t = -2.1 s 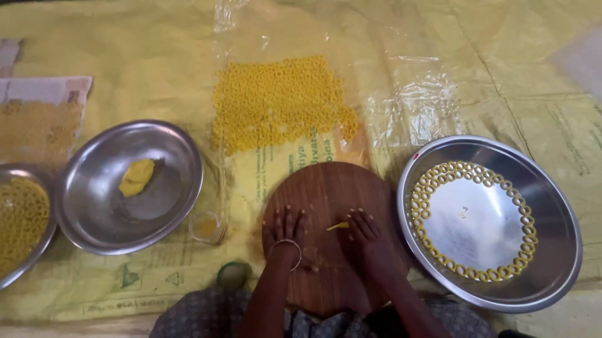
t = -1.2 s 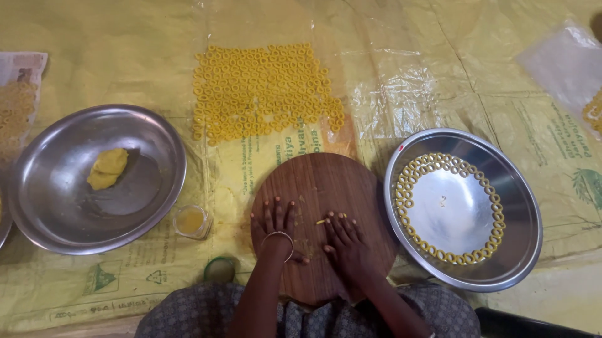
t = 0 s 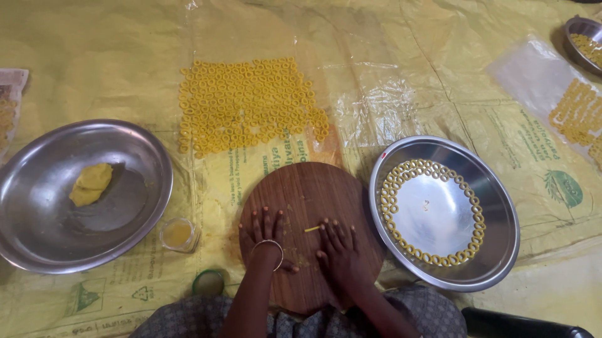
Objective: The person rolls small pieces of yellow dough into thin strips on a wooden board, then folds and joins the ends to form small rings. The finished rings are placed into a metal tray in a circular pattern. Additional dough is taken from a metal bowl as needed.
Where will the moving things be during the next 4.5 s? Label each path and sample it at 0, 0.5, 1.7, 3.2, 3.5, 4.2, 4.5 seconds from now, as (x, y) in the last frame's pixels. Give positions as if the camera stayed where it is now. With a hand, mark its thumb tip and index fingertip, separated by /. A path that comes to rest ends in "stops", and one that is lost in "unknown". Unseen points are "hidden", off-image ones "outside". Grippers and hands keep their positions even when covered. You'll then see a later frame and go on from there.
yellow dough strip: (314, 228) (316, 229) (320, 225) (323, 226) (325, 219) (336, 220) (334, 215)
left hand: (297, 275)/(278, 210) (297, 275)/(279, 211) (300, 274)/(281, 210) (300, 276)/(280, 211) (301, 265)/(279, 210) (316, 227)/(317, 221) (325, 218)/(323, 217)
right hand: (319, 252)/(323, 224) (323, 250)/(327, 224) (328, 246)/(333, 220) (332, 245)/(338, 221) (338, 228)/(342, 207) (349, 219)/(345, 212) (340, 233)/(339, 223)

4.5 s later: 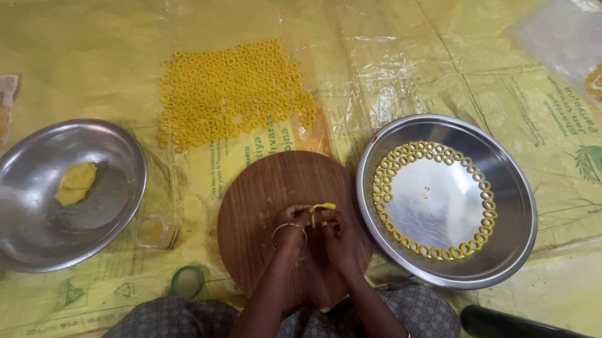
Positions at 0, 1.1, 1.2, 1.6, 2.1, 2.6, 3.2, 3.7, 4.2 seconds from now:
left hand: (312, 210)/(311, 209) (316, 209)/(313, 209) (316, 210)/(316, 209) (317, 207)/(317, 208) (319, 208)/(319, 210) (321, 211)/(318, 212) (315, 211)/(313, 207) (307, 217)/(309, 214) (294, 209)/(296, 209)
right hand: (325, 225)/(325, 216) (327, 220)/(325, 213) (328, 220)/(328, 212) (327, 219)/(327, 212) (327, 218)/(325, 212) (326, 215)/(324, 210) (323, 220)/(320, 207) (320, 225)/(318, 214) (313, 219)/(312, 216)

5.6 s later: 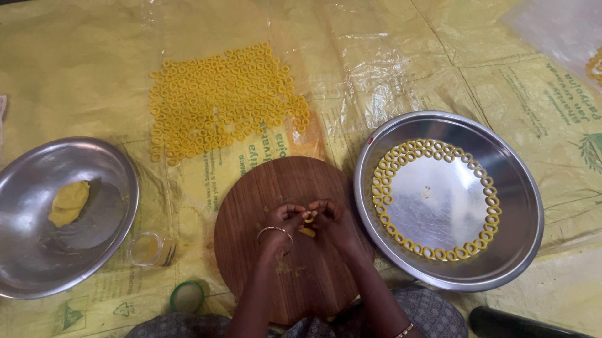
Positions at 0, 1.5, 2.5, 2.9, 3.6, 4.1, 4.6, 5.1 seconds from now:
small yellow dough ring: (308, 216) (310, 214) (312, 208) (312, 206) (381, 196) (398, 207) stops
left hand: (307, 212)/(304, 210) (309, 214)/(305, 204) (306, 208)/(304, 202) (304, 206)/(303, 199) (295, 216)/(290, 211) (292, 237)/(286, 227) (296, 239)/(286, 222) (301, 242)/(288, 219)
right hand: (314, 212)/(311, 208) (320, 208)/(316, 205) (321, 206)/(316, 206) (321, 204)/(317, 203) (375, 195)/(375, 188) (400, 208)/(401, 206) (404, 205)/(403, 202) (406, 201)/(402, 197)

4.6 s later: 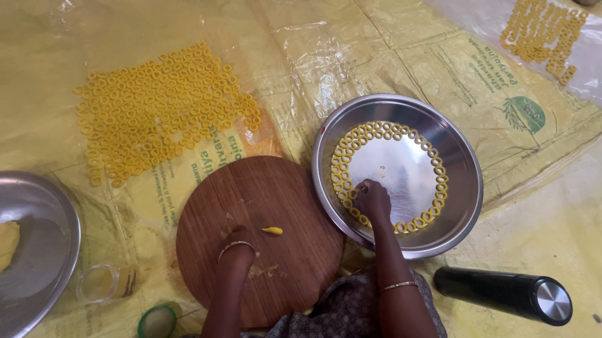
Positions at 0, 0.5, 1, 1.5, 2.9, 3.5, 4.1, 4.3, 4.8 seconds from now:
yellow dough strip: (273, 230) (273, 230) (265, 229) (260, 240) (250, 243) (250, 235) (251, 230) (256, 237) (254, 228)
left hand: (259, 244)/(246, 228) (264, 246)/(247, 225) (228, 291)/(209, 243) (249, 250)/(222, 234) (262, 259)/(223, 238) (248, 272)/(224, 239) (249, 267)/(221, 233) (248, 263)/(217, 233) (247, 269)/(220, 235)
right hand: (358, 191)/(357, 189) (359, 187)/(356, 184) (265, 249)/(263, 241) (262, 261)/(257, 237) (244, 267)/(238, 237) (244, 254)/(241, 224) (245, 246)/(244, 218) (257, 264)/(254, 235) (250, 243)/(249, 216)

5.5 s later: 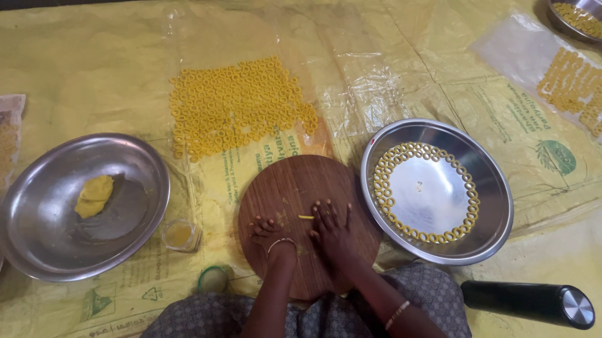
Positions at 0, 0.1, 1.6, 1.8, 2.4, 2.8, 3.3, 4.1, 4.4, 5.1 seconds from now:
yellow dough strip: (308, 217) (310, 224) (315, 223) (312, 213) (315, 214) (321, 223) (319, 219) (326, 224) (323, 213) (324, 212)
right hand: (312, 231)/(315, 206) (315, 239)/(318, 213) (325, 240)/(327, 214) (320, 222)/(324, 196) (323, 224)/(328, 199) (331, 241)/(336, 215) (329, 233)/(335, 207) (339, 244)/(346, 218) (334, 225)/(342, 198) (339, 219)/(345, 196)

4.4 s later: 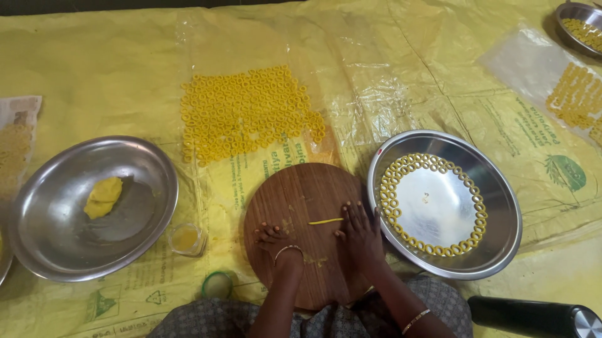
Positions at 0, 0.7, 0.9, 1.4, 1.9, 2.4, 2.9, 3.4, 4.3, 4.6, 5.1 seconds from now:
yellow dough strip: (327, 221) (328, 220) (331, 227) (332, 222) (334, 221) (340, 226) (338, 219) (339, 220) (303, 231) stops
left hand: (293, 267)/(274, 230) (287, 268)/(273, 228) (290, 269)/(275, 231) (290, 266)/(273, 228) (290, 268)/(272, 231) (293, 264)/(273, 230) (291, 240)/(282, 223) (313, 224)/(310, 221) (277, 243)/(272, 229) (277, 280)/(254, 231) (282, 267)/(255, 233)
right hand: (338, 233)/(346, 207) (342, 228)/(349, 205) (346, 244)/(354, 219) (347, 231)/(355, 207) (348, 231)/(355, 205) (358, 243)/(365, 218) (362, 226)/(363, 208) (370, 222)/(365, 213) (337, 237)/(334, 212) (323, 238)/(327, 213) (325, 243)/(330, 218)

